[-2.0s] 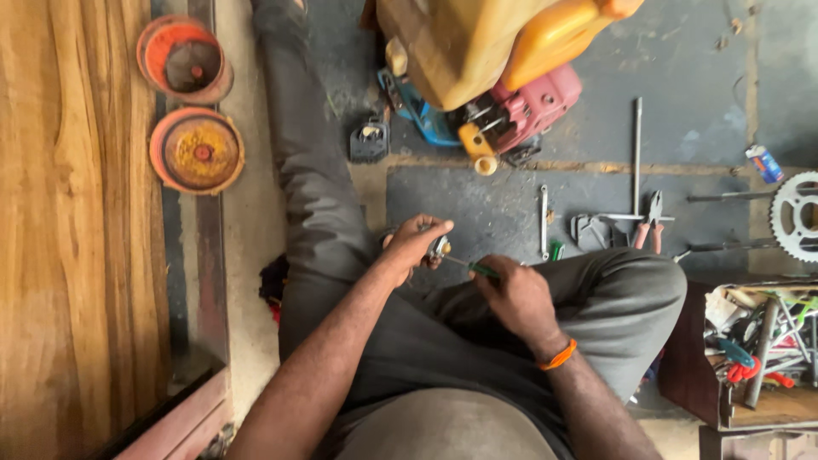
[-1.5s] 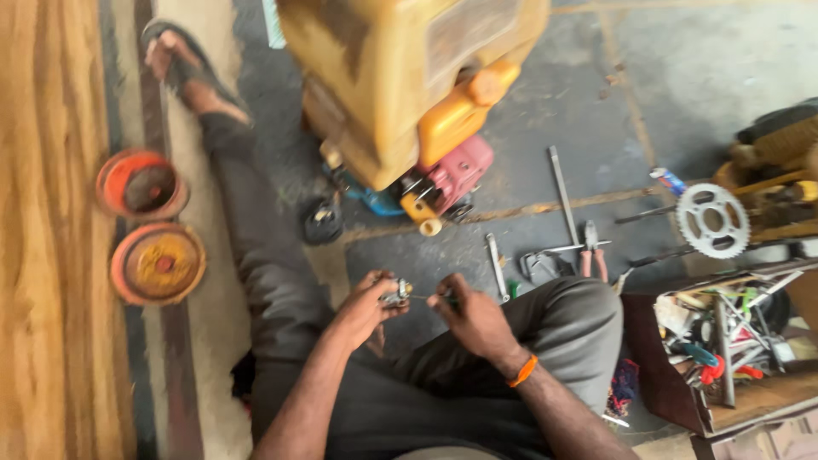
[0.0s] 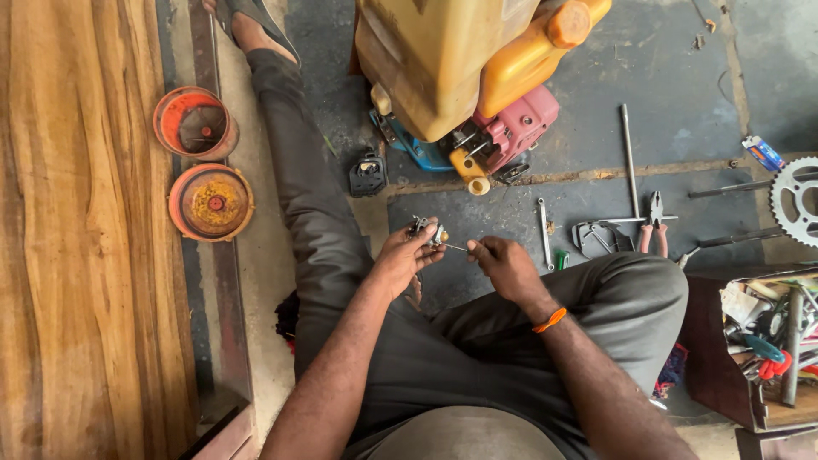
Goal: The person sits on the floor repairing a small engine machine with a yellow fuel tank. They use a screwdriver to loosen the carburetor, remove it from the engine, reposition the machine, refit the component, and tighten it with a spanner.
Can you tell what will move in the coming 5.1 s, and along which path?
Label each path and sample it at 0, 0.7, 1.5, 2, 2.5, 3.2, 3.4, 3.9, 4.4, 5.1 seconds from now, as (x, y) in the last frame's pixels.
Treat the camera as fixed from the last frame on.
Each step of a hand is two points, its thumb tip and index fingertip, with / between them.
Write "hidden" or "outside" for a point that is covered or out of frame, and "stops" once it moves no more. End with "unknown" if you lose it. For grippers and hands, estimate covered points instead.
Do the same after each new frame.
small metal carburetor: (429, 233) (434, 238) (399, 235) (391, 233) (425, 241) (429, 232) stops
green-handled screwdriver: (470, 252) (467, 255) (425, 259) (428, 259) (444, 256) (470, 250) (469, 253) (462, 253) (465, 263) (459, 260)
left hand: (428, 227)/(436, 223) (430, 232)/(435, 215) (396, 231)/(404, 216) (386, 230)/(394, 216) (418, 234)/(426, 221) (421, 224)/(430, 217) (424, 225)/(433, 218) (428, 227)/(434, 219) stops
right hand: (468, 246)/(474, 260) (463, 253)/(462, 266) (429, 249)/(424, 256) (425, 250)/(421, 255) (442, 268)/(446, 264) (462, 257)/(466, 247) (460, 259)/(463, 250) (458, 260)/(463, 252) (465, 253)/(458, 268) (460, 262)/(462, 264)

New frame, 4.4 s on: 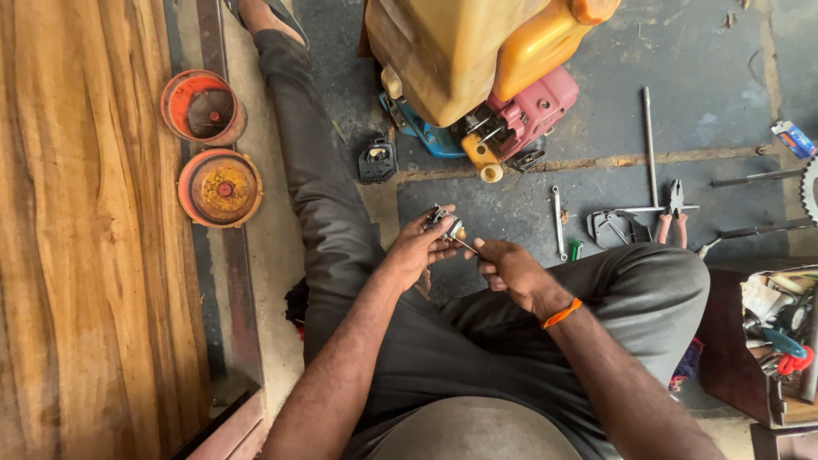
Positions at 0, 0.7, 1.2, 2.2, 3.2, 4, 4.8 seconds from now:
left hand: (448, 219)/(454, 209) (443, 220)/(449, 209) (440, 217)/(448, 209) (433, 214)/(446, 220) (432, 213)/(440, 222) (444, 220)/(447, 229) (441, 217)/(441, 213)
right hand: (476, 241)/(469, 257) (471, 251)/(473, 253) (465, 242)/(467, 252) (463, 258)/(468, 251) (470, 248)/(470, 251) (470, 248)/(478, 238) (467, 249)/(477, 247)

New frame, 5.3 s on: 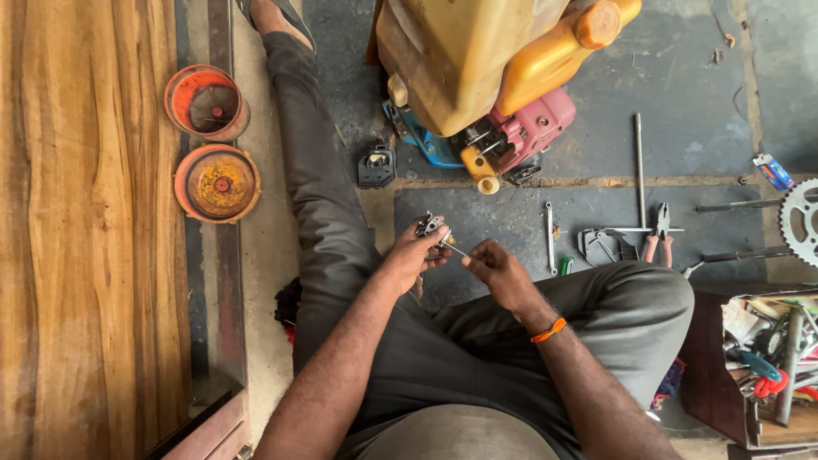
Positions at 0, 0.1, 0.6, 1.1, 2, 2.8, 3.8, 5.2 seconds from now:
small metal carburetor: (435, 230) (435, 229) (437, 230) (436, 230) (437, 232) (408, 232) (408, 232) (408, 241)
green-handled screwdriver: (465, 256) (464, 255) (467, 260) (467, 257) (463, 256) (446, 256) (439, 255) (440, 260)
left hand: (443, 228)/(443, 221) (443, 228)/(443, 221) (446, 230)/(445, 222) (445, 229)/(444, 221) (444, 232)/(445, 222) (411, 229)/(414, 220) (413, 225)/(413, 222) (409, 225)/(415, 236)
right hand: (465, 256)/(469, 265) (467, 254)/(467, 272) (470, 251)/(466, 271) (467, 258)/(469, 266) (471, 251)/(465, 269) (443, 255)/(447, 256) (439, 244)/(432, 260) (435, 265)/(439, 262)

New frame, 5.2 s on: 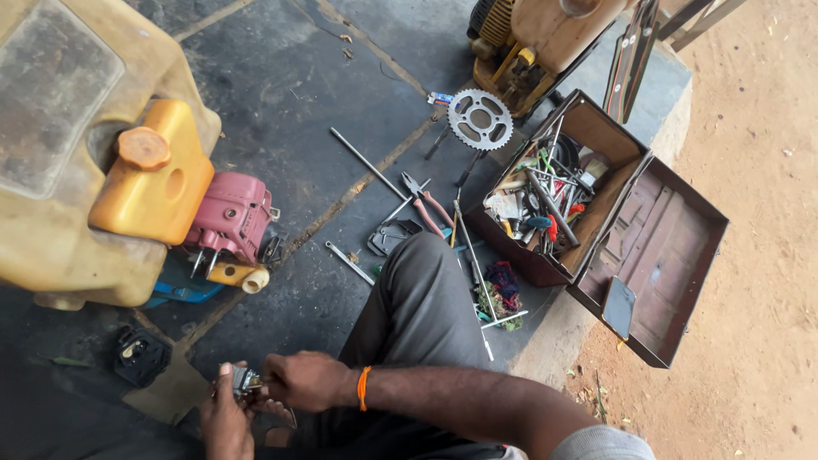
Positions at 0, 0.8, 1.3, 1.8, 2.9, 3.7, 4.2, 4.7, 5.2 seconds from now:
small metal carburetor: (240, 381) (264, 367) (247, 368) (250, 368) (257, 364) (260, 363) (263, 360) (257, 367) (260, 366)
green-handled screwdriver: (270, 378) (285, 369) (286, 352) (281, 362) (289, 358) (302, 352) (296, 350) stops
left hand: (225, 369)/(245, 368) (246, 357)/(267, 359) (221, 364)/(252, 360) (226, 359)/(254, 359) (235, 357)/(257, 348) (239, 353)/(260, 343) (242, 355)/(258, 338) (239, 358)/(254, 342) (251, 356)/(261, 346)
right hand: (267, 389)/(273, 378) (275, 376)/(286, 374) (283, 364)/(283, 346) (278, 374)/(279, 358) (288, 361)/(294, 356) (294, 342)/(297, 354) (290, 351)/(297, 354) (291, 365)/(299, 359) (291, 359)/(297, 354)

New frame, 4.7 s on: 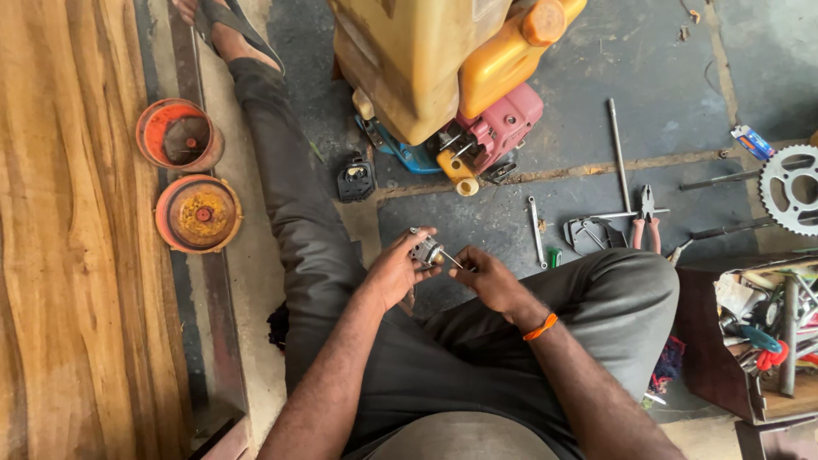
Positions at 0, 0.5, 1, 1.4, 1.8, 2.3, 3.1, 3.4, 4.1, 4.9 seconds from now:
green-handled screwdriver: (459, 266) (458, 263) (460, 260) (459, 261) (458, 261) (462, 259) (457, 260) (452, 257) (459, 264) (440, 265)
left hand: (421, 234)/(434, 232) (427, 240)/(435, 238) (429, 240)/(434, 241) (428, 238)/(433, 239) (427, 238)/(434, 237) (428, 240)/(434, 240) (427, 238)/(433, 241) (427, 239)/(432, 241) (428, 236)/(430, 240) (426, 242)/(426, 253)
right hand: (449, 270)/(453, 270) (453, 266)/(456, 266) (458, 264)/(461, 264) (453, 261)/(455, 262) (452, 264)/(455, 262) (456, 261)/(457, 264) (452, 265)/(459, 262) (455, 254)/(457, 262) (452, 269)/(456, 264) (445, 275)/(453, 269)

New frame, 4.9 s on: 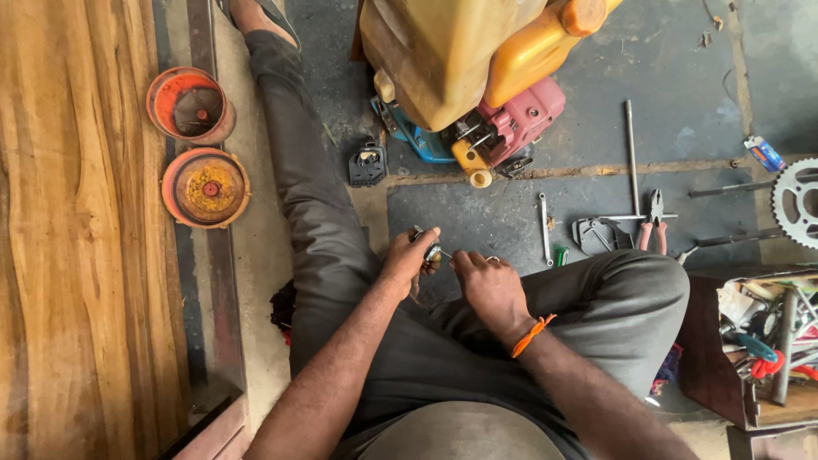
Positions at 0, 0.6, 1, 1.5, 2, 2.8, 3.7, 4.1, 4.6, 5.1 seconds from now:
small metal carburetor: (427, 249) (429, 248) (421, 228) (452, 232) (469, 231) (462, 223) (445, 155) (443, 156) (446, 154) (459, 141)
green-handled screwdriver: (450, 256) (450, 254) (458, 252) (469, 249) stops
left hand: (436, 232)/(435, 243) (437, 228)/(437, 238) (410, 225)/(425, 222) (441, 230)/(443, 239) (454, 228)/(450, 222) (445, 218)/(454, 219) (447, 141)/(439, 138) (448, 140)/(431, 137) (455, 143)/(434, 135) (473, 128)/(454, 125)
right hand: (453, 266)/(462, 261) (453, 256)/(456, 272) (477, 253)/(482, 238) (456, 245)/(453, 216) (489, 223)/(467, 228) (461, 239)/(463, 209) (437, 257)/(445, 240) stops

